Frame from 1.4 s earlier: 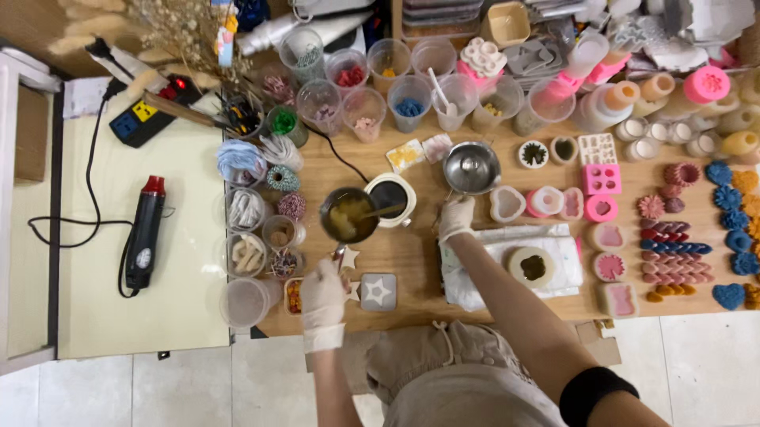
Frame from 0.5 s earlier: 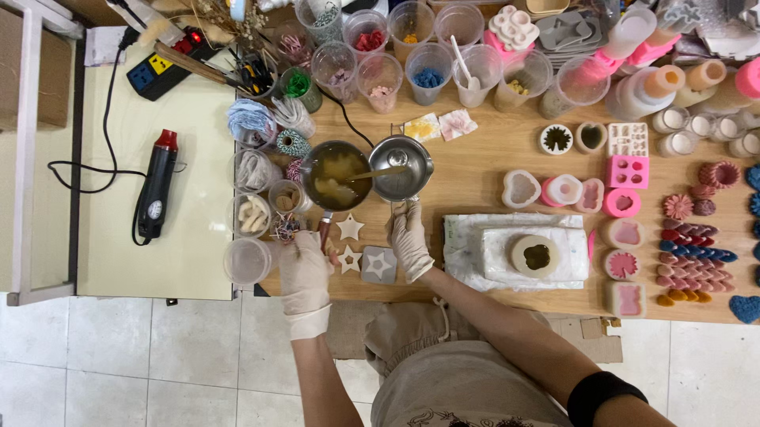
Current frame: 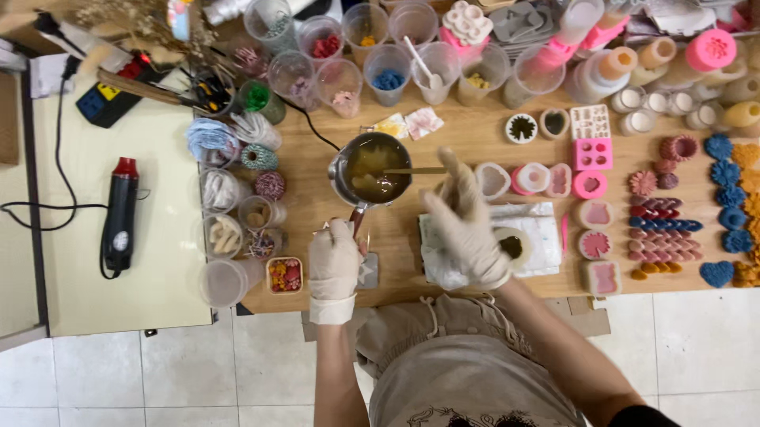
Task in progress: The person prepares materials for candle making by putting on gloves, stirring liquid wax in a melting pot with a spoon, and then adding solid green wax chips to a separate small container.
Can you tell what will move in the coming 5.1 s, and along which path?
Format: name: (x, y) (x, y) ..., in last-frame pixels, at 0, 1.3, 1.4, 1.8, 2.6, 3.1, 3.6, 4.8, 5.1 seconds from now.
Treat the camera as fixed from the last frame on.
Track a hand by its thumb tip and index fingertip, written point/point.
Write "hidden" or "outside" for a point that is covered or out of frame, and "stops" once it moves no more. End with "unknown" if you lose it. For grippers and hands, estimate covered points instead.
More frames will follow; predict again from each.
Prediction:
small saucepan with wooden handle: (376, 168) (467, 145) (470, 139) (468, 142) (454, 141) (456, 147) stops
clear plastic cup for green wax chips: (534, 75) (534, 75) (534, 75) (534, 75) (534, 75) (534, 75) (592, 94) (374, 204) (341, 183)
thin stirring stick: (413, 171) (504, 138) (506, 137) (495, 141) (480, 143) stops
left hand: (336, 220)/(361, 249) (432, 181)/(445, 209) (435, 176)/(448, 198) (436, 167)/(441, 194) (427, 171)/(422, 167) (434, 165)/(427, 162) (487, 261)/(489, 239) (337, 195)/(371, 175) (309, 181)/(324, 165)
right hand: (428, 202)/(444, 164) (541, 124)/(524, 128) (535, 122)/(519, 126) (593, 122)/(568, 123) (710, 197)/(690, 174) (563, 129)/(583, 91) (585, 128)/(594, 118) (382, 209)/(368, 192) (354, 187)/(343, 176)

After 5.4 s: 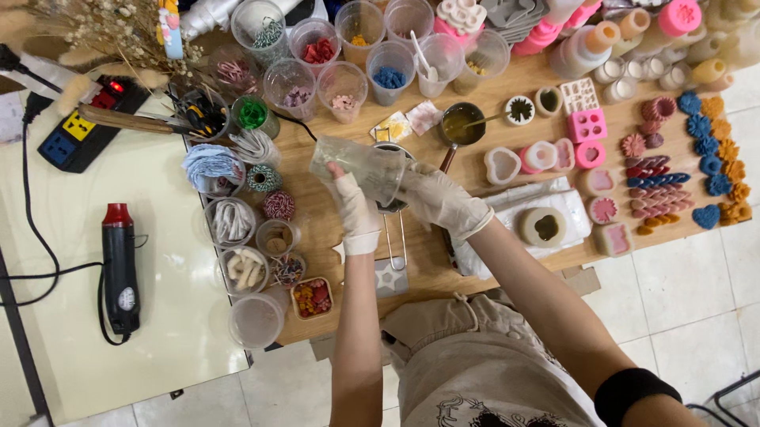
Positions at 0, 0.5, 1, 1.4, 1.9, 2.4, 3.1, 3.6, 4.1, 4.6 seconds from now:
clear plastic cup for green wax chips: (359, 170) (362, 165) (367, 161) (377, 169) (377, 171) (380, 174) (383, 177) (373, 170) (371, 188) (484, 215)
left hand: (346, 170)/(314, 162) (362, 165)/(330, 147) (374, 165)/(353, 140) (399, 189)/(371, 150) (398, 189)/(370, 151) (401, 193)/(371, 154) (409, 195)/(372, 148) (405, 184)/(353, 142) (333, 182)/(372, 157) (441, 206)/(484, 193)
right hand: (392, 172)/(375, 163) (400, 176)/(392, 166) (427, 169)/(416, 156) (382, 168)/(372, 152) (390, 181)/(378, 176) (402, 180)/(390, 175) (430, 181)/(402, 168) (452, 171)/(443, 150) (437, 248)/(471, 168) (487, 276)/(555, 191)

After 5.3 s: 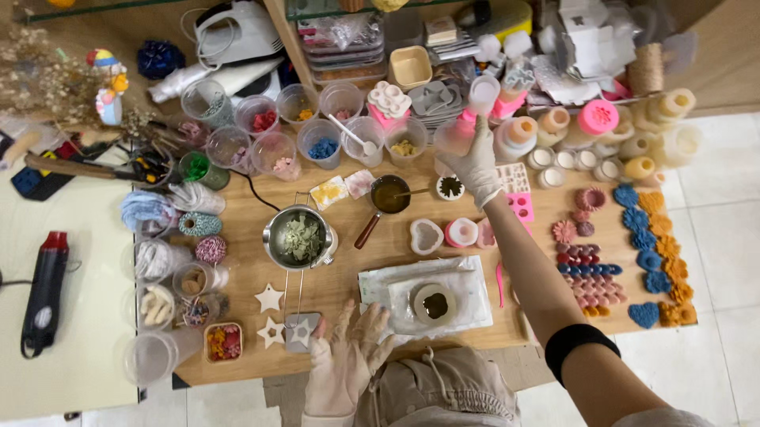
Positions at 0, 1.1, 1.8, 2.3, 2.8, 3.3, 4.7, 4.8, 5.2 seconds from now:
steel melting pot with wire handle: (297, 237) (297, 237) (289, 237) (311, 231) stops
left hand: (316, 329)/(352, 301) (314, 347)/(340, 322) (251, 337)/(252, 324) (226, 325)/(228, 316) (209, 338)/(215, 329) (237, 320)/(241, 311) (327, 147)/(328, 148) (328, 148)/(334, 151) (327, 147)/(337, 154)
right hand: (438, 158)/(481, 108) (455, 140)/(499, 115) (284, 295)/(279, 257) (367, 174)/(363, 181) (368, 143)/(367, 165) (370, 147)/(362, 156) (372, 148)/(365, 148) (371, 147)/(367, 148) (367, 145)/(362, 152)

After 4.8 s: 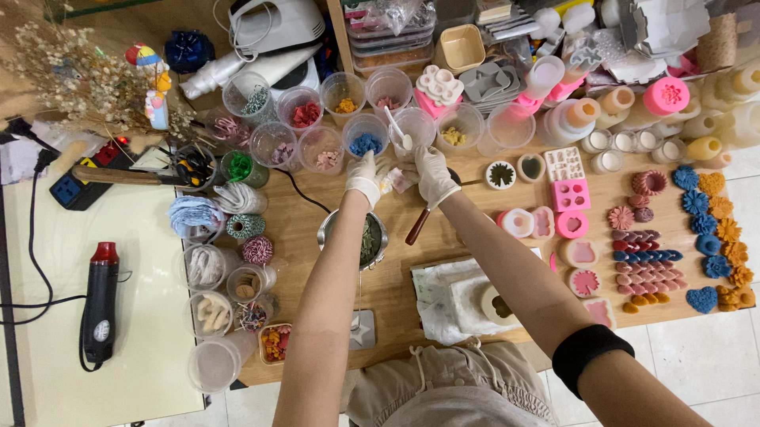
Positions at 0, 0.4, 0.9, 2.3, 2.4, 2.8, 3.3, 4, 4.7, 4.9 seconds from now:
small metal spoon: hidden hidden (367, 192) (342, 241) (341, 242) (334, 254) (338, 242) (339, 258) (340, 260) (349, 248)
left hand: (370, 149)/(375, 151) (369, 147)/(379, 154) (270, 207)/(297, 187) (344, 297)/(330, 271) (341, 299)/(327, 271) stops
right hand: (418, 147)/(412, 147) (415, 145)/(408, 152) (371, 208)/(369, 198) (363, 244)/(335, 240) (359, 250)/(344, 243) (351, 260)/(332, 256) (360, 248)/(341, 240) (353, 276)/(335, 269) (360, 270)/(343, 261) (366, 257)/(352, 247)

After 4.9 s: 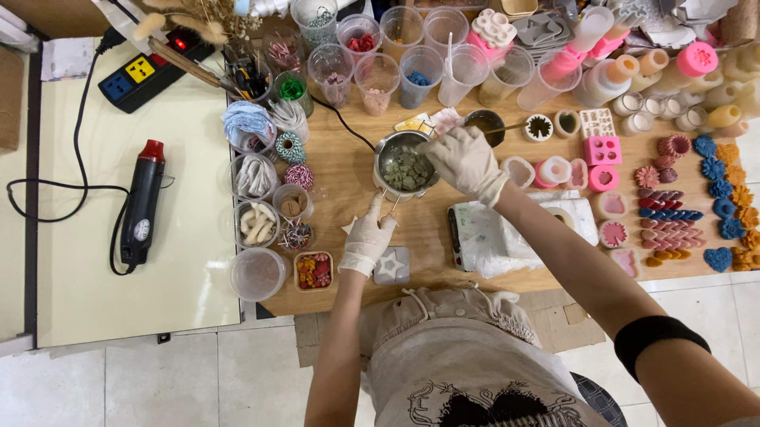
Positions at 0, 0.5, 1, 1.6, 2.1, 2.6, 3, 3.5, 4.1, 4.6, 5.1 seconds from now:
small metal spoon: (418, 151) (414, 158) (411, 159) (415, 167) (417, 157) (412, 161) (416, 161) (421, 158) (421, 161) (432, 140) (432, 140)
right hand: (433, 161)/(422, 149) (429, 168)/(418, 157) (432, 166)/(414, 158) (426, 179)/(415, 167) (428, 167)/(418, 159) (421, 168)/(413, 160) (430, 171)/(414, 158) (436, 166)/(423, 156) (444, 166)/(434, 158) (428, 196)/(442, 136) (437, 150)/(447, 127)

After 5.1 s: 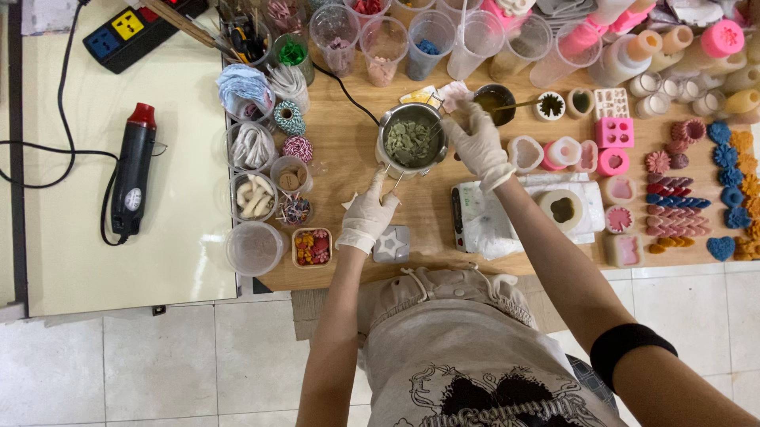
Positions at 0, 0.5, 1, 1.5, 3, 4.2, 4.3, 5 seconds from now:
small metal spoon: (438, 116) (405, 150) (414, 130) (421, 138) hidden (409, 143) (417, 132) (422, 136)
left hand: (396, 194)/(379, 164) (397, 196)/(382, 166) (396, 195)/(381, 166) (395, 198)/(381, 170) (395, 196)/(381, 169) (404, 204)/(382, 179) (407, 201)/(391, 183) (413, 195)/(386, 186)
right hand: (444, 126)/(456, 103) (418, 147)/(419, 133) (426, 137)/(412, 128) (428, 141)/(426, 134) (418, 181)/(422, 188) (412, 149)/(410, 141) (424, 139)/(417, 130) (431, 142)/(422, 134)

